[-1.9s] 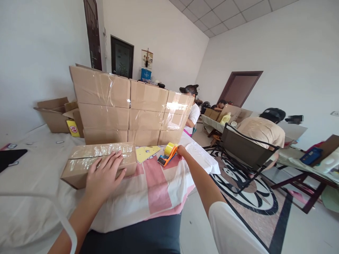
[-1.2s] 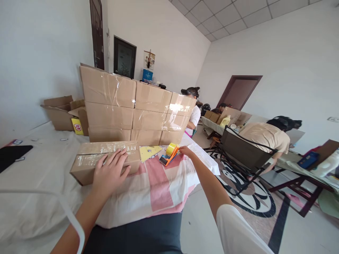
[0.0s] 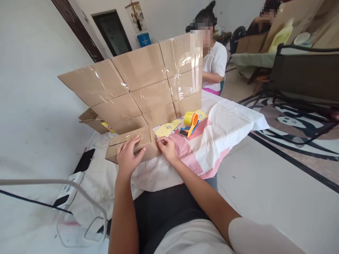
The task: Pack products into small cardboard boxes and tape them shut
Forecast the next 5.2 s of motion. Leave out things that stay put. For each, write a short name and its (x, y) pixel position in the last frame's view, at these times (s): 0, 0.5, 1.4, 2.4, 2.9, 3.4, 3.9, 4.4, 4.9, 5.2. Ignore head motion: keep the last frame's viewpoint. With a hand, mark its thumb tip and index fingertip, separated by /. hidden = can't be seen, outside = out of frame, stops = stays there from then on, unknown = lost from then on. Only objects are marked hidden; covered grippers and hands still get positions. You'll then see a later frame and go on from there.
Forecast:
small taped cardboard box: (132, 145) (133, 145) (134, 144) (133, 145) (138, 148) (232, 109) (210, 93) stops
right hand: (158, 141)/(157, 141) (158, 143)/(155, 142) (159, 148)/(153, 141) (153, 155)/(157, 135) (166, 164)/(179, 128) (230, 120)/(261, 106) (214, 117)/(220, 114) stops

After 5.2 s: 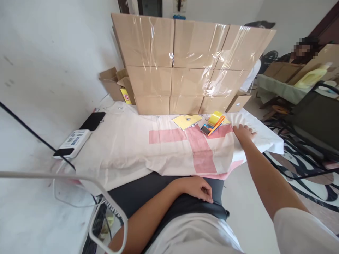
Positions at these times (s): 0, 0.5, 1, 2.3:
small cardboard box with open flaps: (112, 85) (112, 85) (116, 81) (117, 80)
left hand: (213, 206)/(209, 203) (163, 148)/(166, 148) (118, 86)/(101, 85) (113, 87)/(115, 88)
right hand: (235, 126)/(238, 127) (209, 121)/(209, 121) (117, 95)/(121, 86) (123, 90)/(125, 83)

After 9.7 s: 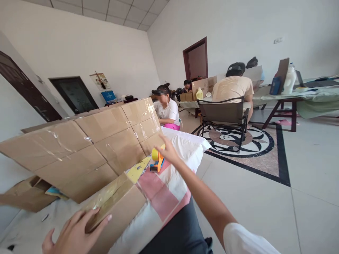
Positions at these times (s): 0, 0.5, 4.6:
orange and blue tape dispenser with yellow roll: (157, 159) (155, 159) (171, 214)
small cardboard box with open flaps: (111, 204) (112, 204) (102, 222)
right hand: (154, 146)/(157, 135) (157, 153)/(159, 152) (182, 183)/(175, 186)

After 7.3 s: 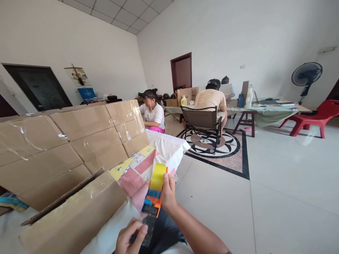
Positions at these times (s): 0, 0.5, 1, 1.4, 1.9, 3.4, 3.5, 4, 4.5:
orange and blue tape dispenser with yellow roll: (156, 189) (152, 198) (151, 191) (156, 180) (163, 180) (157, 187) (153, 194) (154, 190) (159, 188)
right hand: (165, 173)/(158, 179) (160, 177)/(153, 181) (158, 172)/(154, 175) (162, 168)/(157, 173) (155, 186)/(156, 183) (165, 175)/(159, 179) (161, 176)/(155, 181) (159, 170)/(155, 174) (167, 165)/(162, 167)

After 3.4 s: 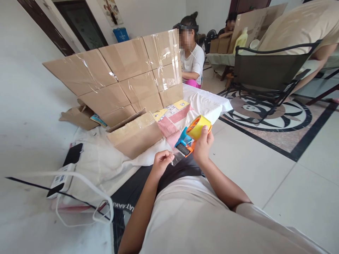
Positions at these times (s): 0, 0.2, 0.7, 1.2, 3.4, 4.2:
orange and blue tape dispenser with yellow roll: (193, 136) (188, 141) (188, 138) (196, 137) hidden (185, 104)
strip of clear tape: hidden hidden hidden hidden (134, 142) (143, 126)
left hand: (173, 156)/(166, 163) (174, 157)/(167, 164) (180, 161)/(172, 169) (185, 169)/(176, 178) (129, 139)/(125, 153) (129, 140)/(131, 136)
right hand: (207, 127)/(198, 129) (200, 127)/(193, 130) (197, 122)/(192, 125) (213, 116)/(204, 118) unknown

